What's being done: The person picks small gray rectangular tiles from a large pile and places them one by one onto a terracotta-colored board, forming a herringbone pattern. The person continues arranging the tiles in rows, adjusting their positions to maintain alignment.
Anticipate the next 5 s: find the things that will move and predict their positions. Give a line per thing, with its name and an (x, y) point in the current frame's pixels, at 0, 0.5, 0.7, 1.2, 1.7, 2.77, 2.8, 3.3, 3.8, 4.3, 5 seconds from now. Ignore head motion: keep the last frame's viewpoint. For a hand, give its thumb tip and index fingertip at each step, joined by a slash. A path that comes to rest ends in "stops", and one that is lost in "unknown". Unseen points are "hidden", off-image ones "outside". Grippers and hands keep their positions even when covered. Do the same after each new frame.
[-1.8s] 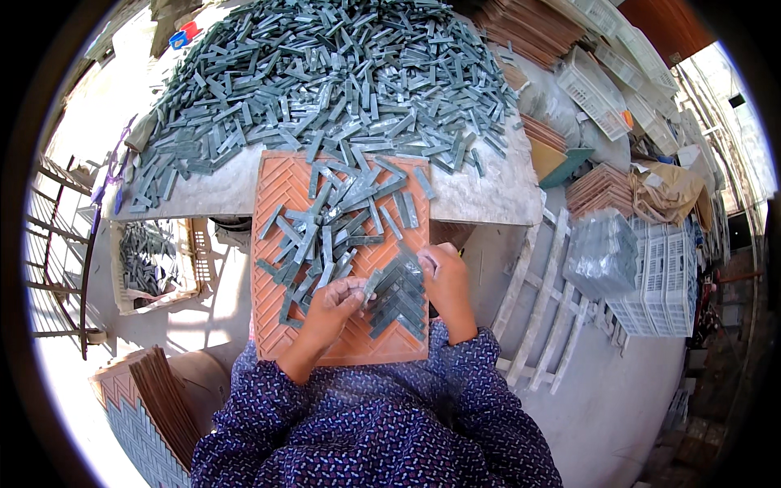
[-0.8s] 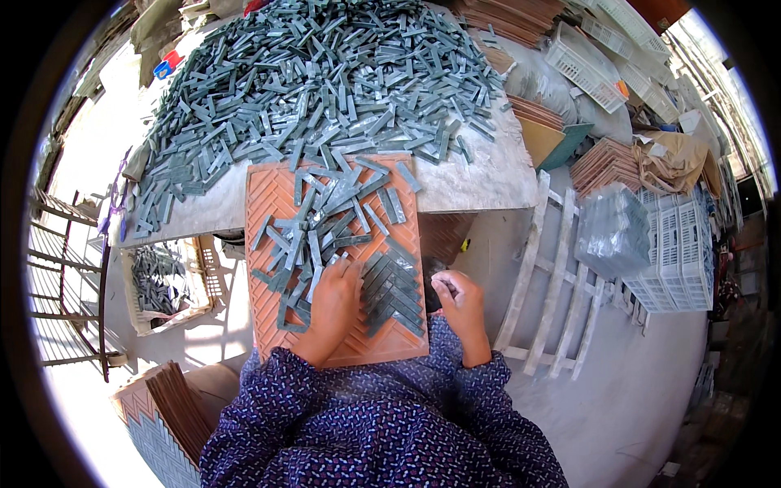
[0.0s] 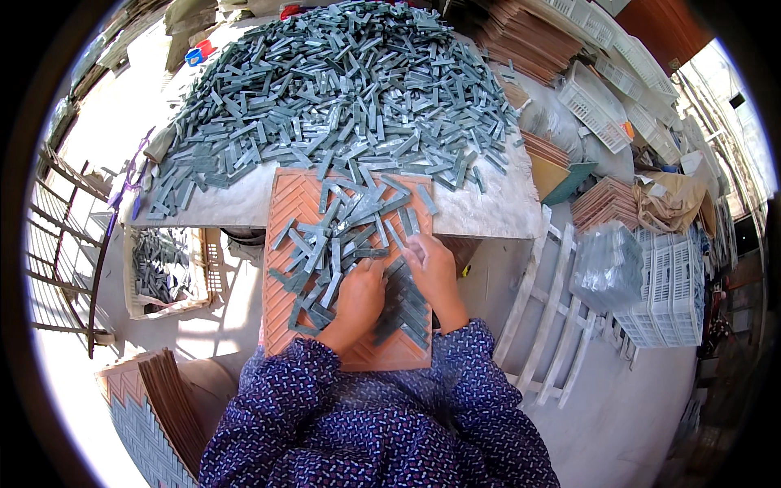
gray rectangular tile: (395, 237) (416, 260) (415, 260) (414, 255) (414, 256) hidden hidden hidden hidden hidden hidden
gray rectangular tile: (414, 221) (414, 221) (414, 221) (414, 221) (414, 221) (414, 221) (414, 221) (433, 250) (431, 255) (413, 243) (411, 242)
gray rectangular tile: (405, 222) (405, 222) (405, 222) (405, 222) (405, 222) (405, 222) (405, 222) (405, 222) (381, 245) (355, 270) (348, 278)
left hand: (383, 282)/(381, 269) (385, 280)/(382, 274) (385, 279)/(382, 275) (364, 261)/(367, 249) (367, 261)/(366, 256) (377, 271)/(378, 265) (377, 273)/(378, 266) (372, 287)/(372, 281) (398, 231)/(403, 222) (354, 281)/(349, 270) (345, 286)/(342, 277)
right hand: (404, 252)/(409, 242) (427, 269)/(431, 262) (425, 274)/(429, 265) (425, 268)/(426, 258) (427, 267)/(427, 257) (422, 246)/(427, 236) (420, 242)/(426, 231) (440, 266)/(440, 257) (438, 269)/(439, 258) (426, 258)/(427, 249) (417, 255)/(420, 250)

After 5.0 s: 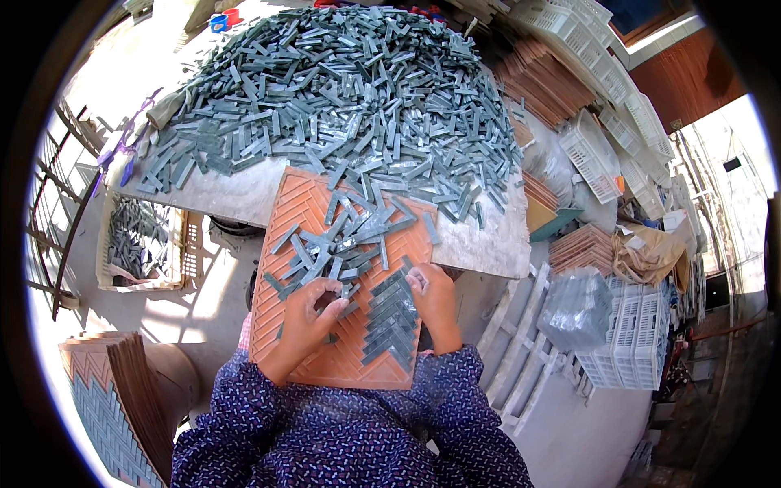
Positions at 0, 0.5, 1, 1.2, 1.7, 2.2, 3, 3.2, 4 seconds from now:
gray rectangular tile: (344, 293) (368, 309) (414, 291) (427, 280) (393, 268) (391, 271) hidden hidden hidden
left hand: (340, 301)/(337, 291) (360, 306)/(362, 296) (394, 275)/(402, 262) (379, 272)/(386, 260) (364, 275)/(369, 268) (368, 280)/(373, 268) (366, 275)/(369, 266) stops
right hand: (410, 278)/(414, 273) (383, 317)/(388, 297) (414, 305)/(415, 288) (427, 291)/(427, 273) (385, 278)/(400, 254) (380, 286)/(401, 259) (403, 234)/(401, 219) (405, 234)/(405, 221) (413, 261)/(417, 251)

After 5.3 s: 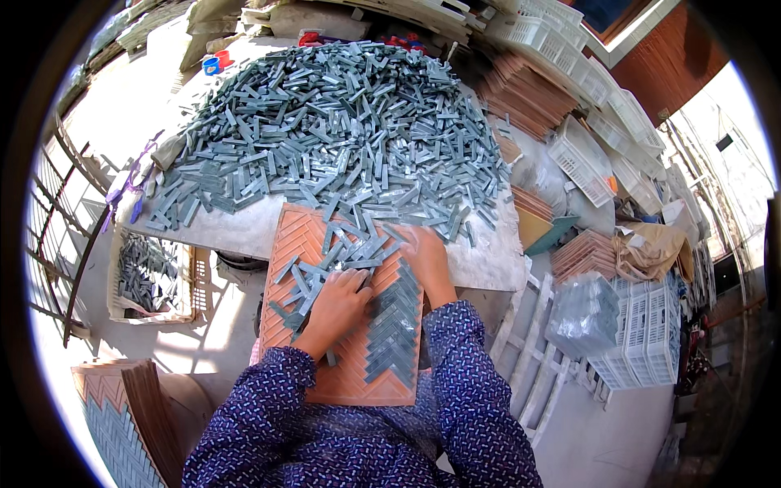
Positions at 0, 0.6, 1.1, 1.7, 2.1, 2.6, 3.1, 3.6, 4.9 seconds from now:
gray rectangular tile: (395, 233) (412, 266) hidden hidden hidden hidden hidden hidden hidden
left hand: (364, 300)/(366, 291) (365, 305)/(368, 294) (363, 298)/(365, 290) (355, 284)/(355, 279) (369, 297)/(365, 286) (362, 292)/(358, 281) stops
right hand: (403, 243)/(407, 233) (420, 278)/(424, 271) (405, 255)/(405, 239) (402, 254)/(398, 245) (409, 274)/(404, 270) (391, 283)/(387, 275) (393, 256)/(388, 243) (398, 271)/(388, 266) (400, 263)/(398, 256)

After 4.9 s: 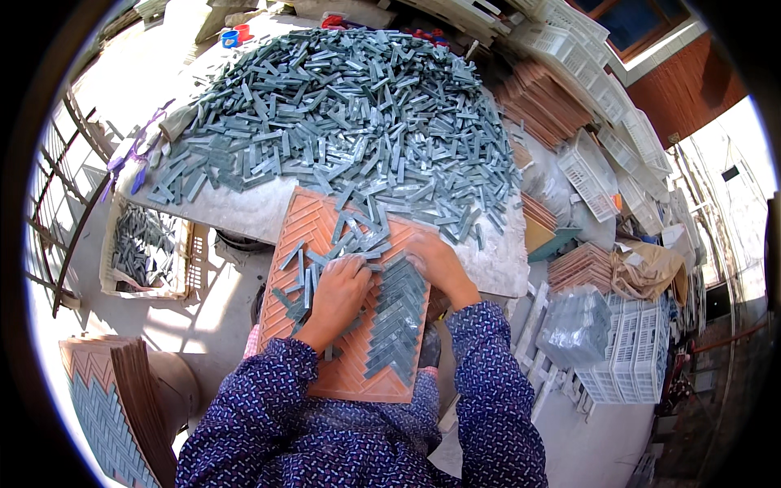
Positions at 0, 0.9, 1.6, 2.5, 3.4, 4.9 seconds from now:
left hand: (369, 284)/(366, 274) (368, 285)/(365, 273) (367, 283)/(366, 275) (370, 284)/(367, 273) (332, 345)/(343, 311) (339, 333)/(342, 320)
right hand: (408, 258)/(407, 251) (401, 257)/(400, 250) (412, 245)/(408, 234) (408, 246)/(407, 237) (363, 320)/(360, 299) (372, 323)/(379, 314)

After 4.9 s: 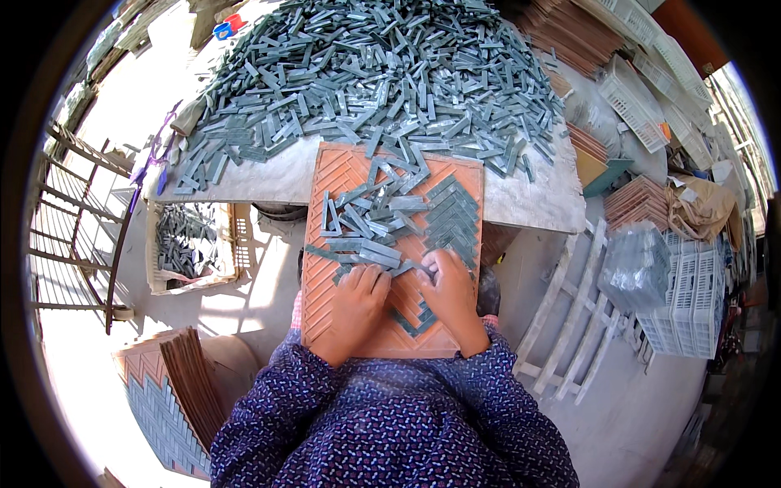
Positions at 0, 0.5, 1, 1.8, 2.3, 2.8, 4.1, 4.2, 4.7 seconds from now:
gray rectangular tile: (421, 268) (416, 303) (400, 308) (407, 315) hidden hidden hidden hidden hidden
gray rectangular tile: (400, 270) (403, 275) (365, 316) (380, 313) (384, 309) hidden hidden hidden hidden
left hand: (386, 289)/(387, 274) (387, 284)/(386, 276) (353, 331)/(350, 321) (371, 330)/(368, 318) (369, 330)/(371, 316) (345, 312)/(342, 300) (346, 321)/(344, 309) (354, 328)/(349, 315) (359, 326)/(357, 310)
right hand: (421, 273)/(427, 263) (417, 299)/(421, 292) (399, 317)/(403, 300) (415, 302)/(419, 293) (403, 318)/(407, 313) (396, 310)/(400, 296) (414, 293)/(408, 279) (415, 298)/(412, 286) (409, 298)/(398, 280)

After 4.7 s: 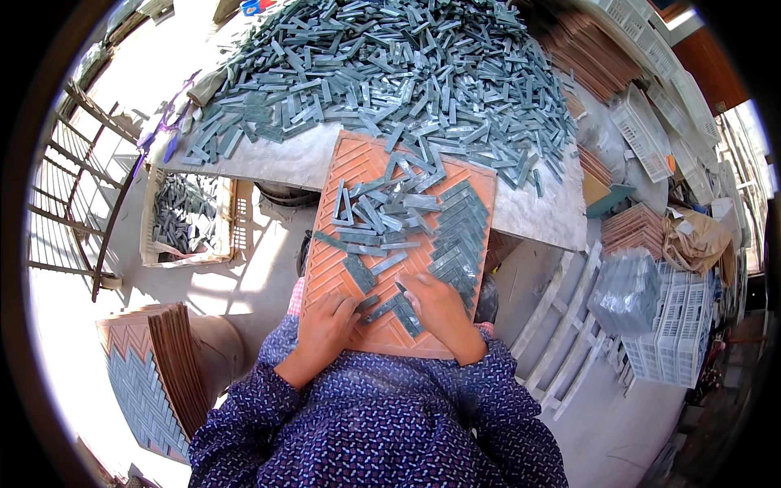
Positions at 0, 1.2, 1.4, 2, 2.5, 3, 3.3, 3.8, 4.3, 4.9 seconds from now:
gray rectangular tile: (389, 262) (401, 267) (405, 281) (408, 281) hidden hidden hidden hidden hidden hidden
gray rectangular tile: hidden hidden (359, 273) (359, 273) (375, 287) (379, 277) (404, 274) hidden hidden hidden
left hand: (358, 319)/(358, 303) (352, 276)/(363, 263) (355, 274)/(363, 263) (376, 301)/(377, 284) (342, 283)/(355, 268) (350, 279)/(359, 265) (372, 290)/(375, 275) (373, 286)/(382, 263) (355, 262)/(361, 247) (368, 280)/(372, 267)
right hand: (411, 296)/(402, 277) (410, 279)/(409, 267) (414, 290)/(414, 277) (415, 289)/(411, 266) (389, 296)/(381, 279) (416, 301)/(417, 286) (417, 302)/(420, 288) (409, 260)/(412, 248) (411, 275)/(413, 261) (404, 267)/(402, 250)

